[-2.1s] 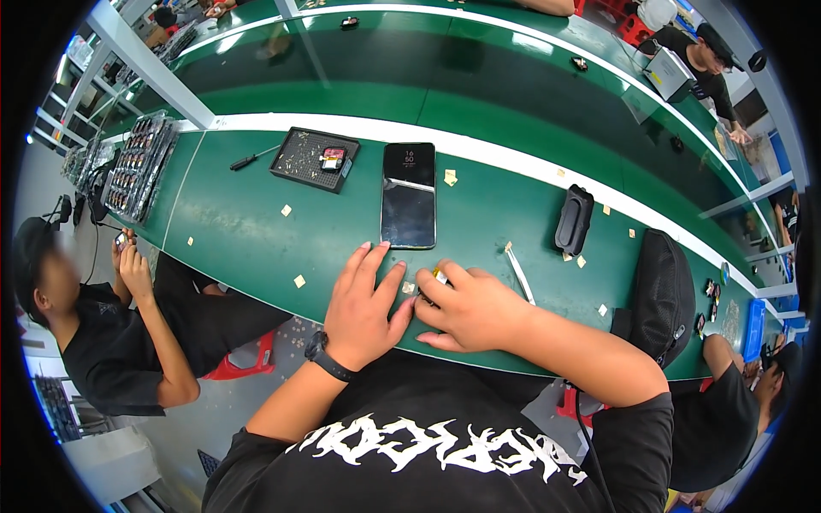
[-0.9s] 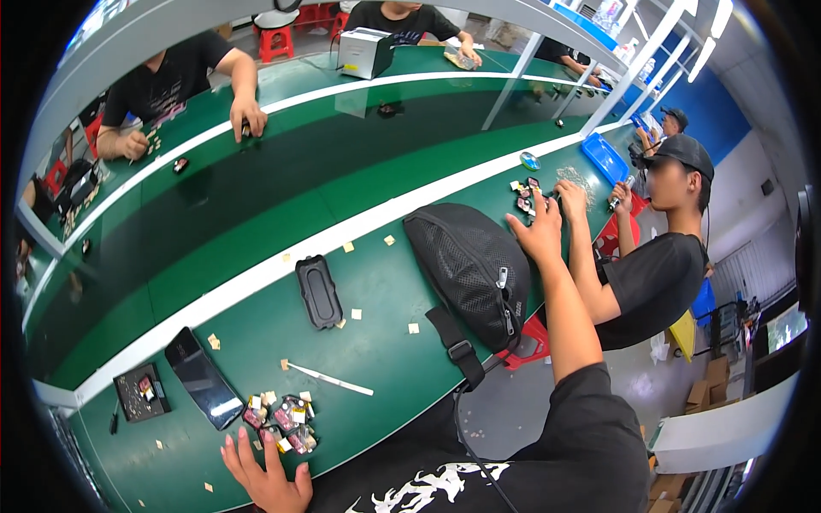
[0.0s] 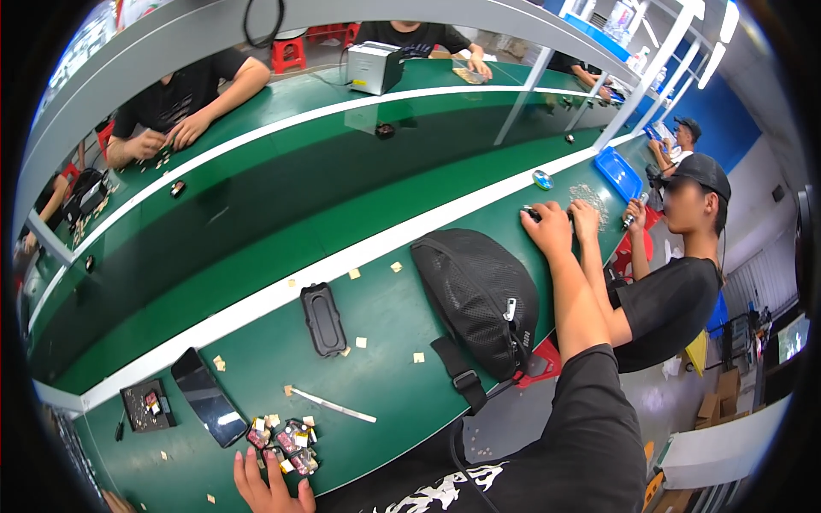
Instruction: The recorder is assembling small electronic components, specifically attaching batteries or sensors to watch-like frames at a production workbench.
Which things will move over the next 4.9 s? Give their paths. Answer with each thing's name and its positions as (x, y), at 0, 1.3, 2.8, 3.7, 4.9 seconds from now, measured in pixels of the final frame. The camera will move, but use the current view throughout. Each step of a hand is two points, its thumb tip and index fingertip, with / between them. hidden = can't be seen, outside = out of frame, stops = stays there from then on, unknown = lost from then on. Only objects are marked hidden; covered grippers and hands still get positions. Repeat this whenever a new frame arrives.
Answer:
metal tweezers: (333, 405) (333, 405) hidden hidden (322, 465)
handful of watch frames with batteries: (532, 213) (357, 480) (342, 436) hidden hidden
left hand: (302, 478)/(272, 454) (317, 471)/(294, 443) (306, 469)/(290, 449) (379, 431)/(379, 413) (302, 474)/(301, 448)
right hand: (525, 215)/(533, 209) (374, 474)/(352, 471) (505, 370)/(499, 343) (410, 485)/(399, 468) (323, 472)/(336, 465)

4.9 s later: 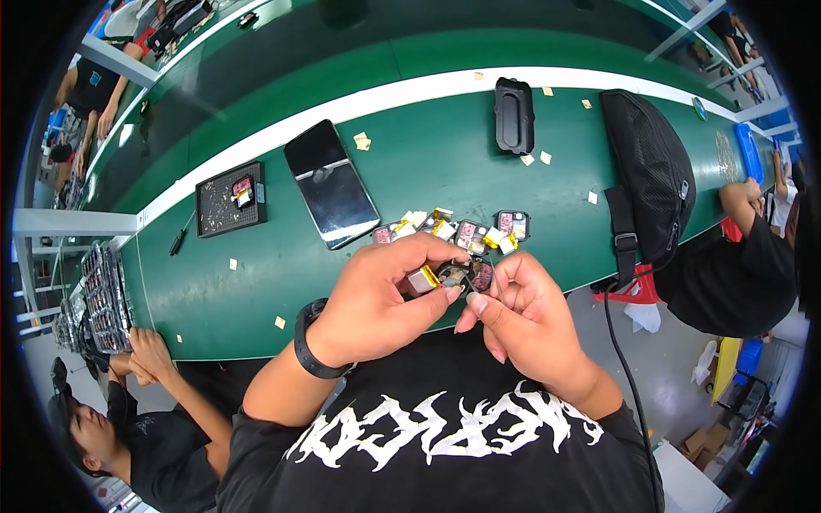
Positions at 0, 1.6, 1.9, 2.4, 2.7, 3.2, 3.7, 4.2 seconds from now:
metal tweezers: (472, 287) hidden hidden hidden hidden (435, 360) hidden hidden
black watch frame with battery: (457, 276) (377, 305) (371, 298) (378, 301) (366, 299) (386, 307) (386, 299) (389, 299)
left hand: (443, 295)/(455, 258) (418, 315)/(424, 289) (411, 304)/(424, 281) (412, 304)/(422, 288) (409, 302)/(418, 284) (415, 314)/(427, 294) (416, 309)/(426, 290) (420, 309)/(431, 286)
right hand: (476, 296)/(494, 289) (415, 310)/(415, 284) (431, 295)/(442, 289) (439, 311)/(444, 297) (447, 312)/(452, 290) (454, 329)/(438, 313) (451, 305)/(450, 290) (444, 308)/(448, 294)

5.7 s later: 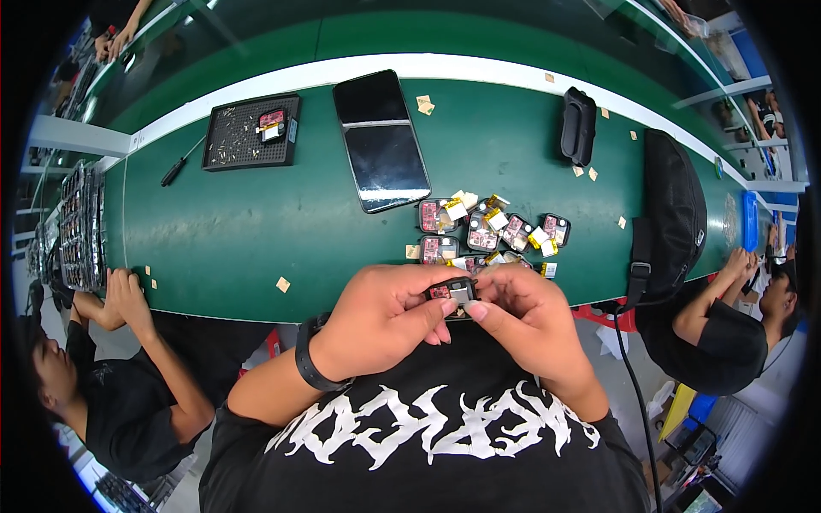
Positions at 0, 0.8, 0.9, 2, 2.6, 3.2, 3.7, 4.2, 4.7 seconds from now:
black watch frame with battery: (450, 292) (213, 226) (203, 223) (184, 224) stops
black watch frame with battery: hidden hidden hidden (464, 258) (428, 267) (438, 280) (448, 279) (450, 276) (456, 272)
left hand: (448, 307)/(466, 273) (215, 233)/(213, 222) (205, 231)/(201, 220) (457, 278)/(478, 236) (426, 272)/(432, 243) (435, 295)/(442, 264) (435, 294)/(450, 264) (441, 294)/(454, 253) (447, 286)/(460, 249)
right hand: (470, 308)/(471, 293) (569, 251)/(578, 212) (568, 253)/(578, 210) (522, 287)/(509, 273) (470, 304)/(472, 286) (470, 297)/(485, 287) (477, 300)/(499, 294) (466, 338)/(478, 303) (482, 297)/(487, 277)

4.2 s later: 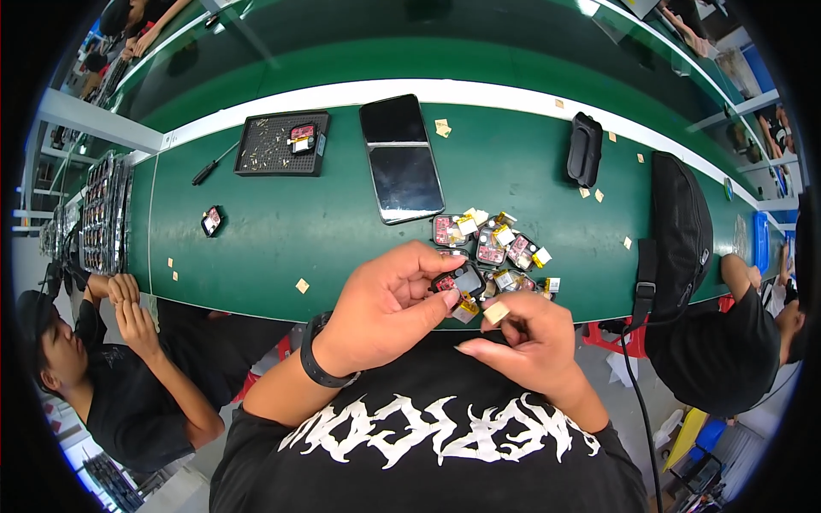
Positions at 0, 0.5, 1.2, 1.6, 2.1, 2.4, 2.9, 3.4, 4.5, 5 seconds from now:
metal tweezers: hidden hidden hidden hidden hidden hidden (504, 365) (469, 347) (454, 327) (579, 273)
black watch frame with battery: (458, 283) (464, 282) (467, 279) (460, 293) (456, 299) (449, 299) (457, 311) (465, 322) (427, 300) (310, 255)
left hand: (449, 300)/(463, 263) (456, 293)/(469, 261) (454, 298)/(472, 263) (450, 307)/(471, 274) (454, 316)/(476, 284) (438, 314)/(466, 276) (427, 327)/(467, 282) (433, 337)/(480, 283) (415, 322)/(437, 274) (307, 262)/(311, 238)
right hand: (471, 344)/(484, 311) (488, 306)/(492, 287) (479, 289)/(483, 285) (475, 295)/(474, 288) (468, 303)/(472, 291) (492, 325)/(492, 302) (482, 373)/(519, 349) (502, 351)/(497, 331) (492, 337)/(483, 323) (578, 281)/(585, 280)

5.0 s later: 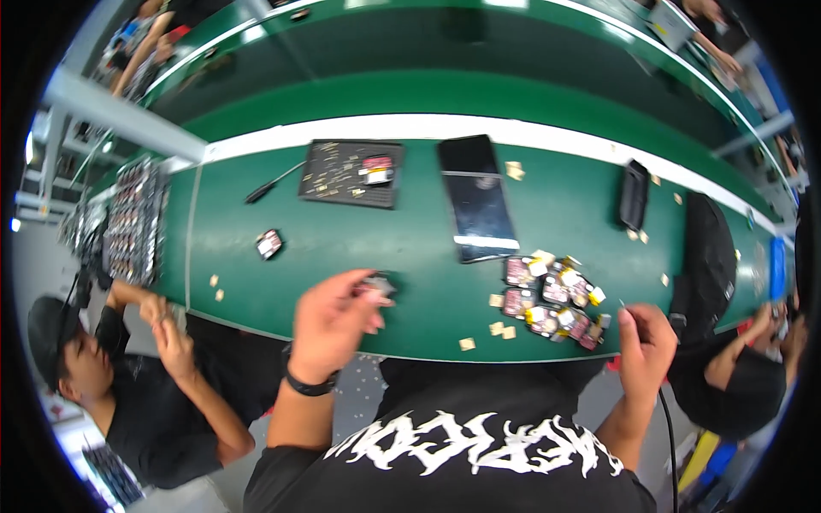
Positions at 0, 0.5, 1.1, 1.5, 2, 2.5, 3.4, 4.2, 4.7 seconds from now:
metal tweezers: (623, 308) hidden hidden hidden (533, 343) (538, 340) hidden hidden hidden
black watch frame with battery: (375, 287) (292, 247) (306, 240) stops
black watch frame with battery: hidden (602, 326) (605, 339) (519, 330) (508, 319) (504, 320) (515, 326) (518, 329) (530, 333)
left hand: (374, 295)/(375, 271) (295, 249)/(291, 235) (368, 279)/(358, 245) (518, 348)/(536, 304) (503, 337)/(517, 280) (502, 337)/(514, 293) (502, 344)/(525, 293) (497, 340)/(529, 306) (506, 353)/(537, 307)
right hand: (622, 315)/(628, 314) (594, 334)/(607, 312) (614, 346)/(624, 339) (553, 313)/(557, 279) (525, 350)/(540, 343) (523, 345)/(545, 342) (526, 342)/(533, 318) (527, 350)/(527, 337) (525, 339)/(536, 327)

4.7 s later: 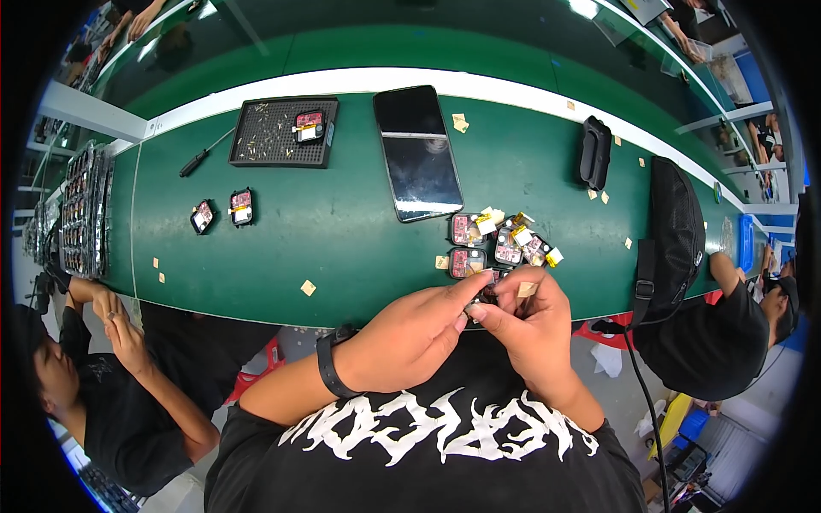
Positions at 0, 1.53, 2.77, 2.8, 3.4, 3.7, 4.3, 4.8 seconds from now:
black watch frame with battery: (484, 298) (281, 242) (274, 235) (274, 235) hidden hidden hidden hidden
left hand: (458, 321)/(490, 269) (280, 250)/(276, 214) (480, 288)/(488, 257) (479, 286)/(487, 257) (459, 277)/(473, 245) (461, 284)/(481, 255) (462, 289)/(473, 263) (469, 292)/(474, 274)
right hand: (480, 305)/(492, 291) (551, 282)/(569, 249) (540, 286)/(531, 318) (533, 288)/(526, 330) (502, 299)/(496, 304) (499, 297)/(496, 299) (508, 297)/(520, 262) (489, 297)/(493, 285)

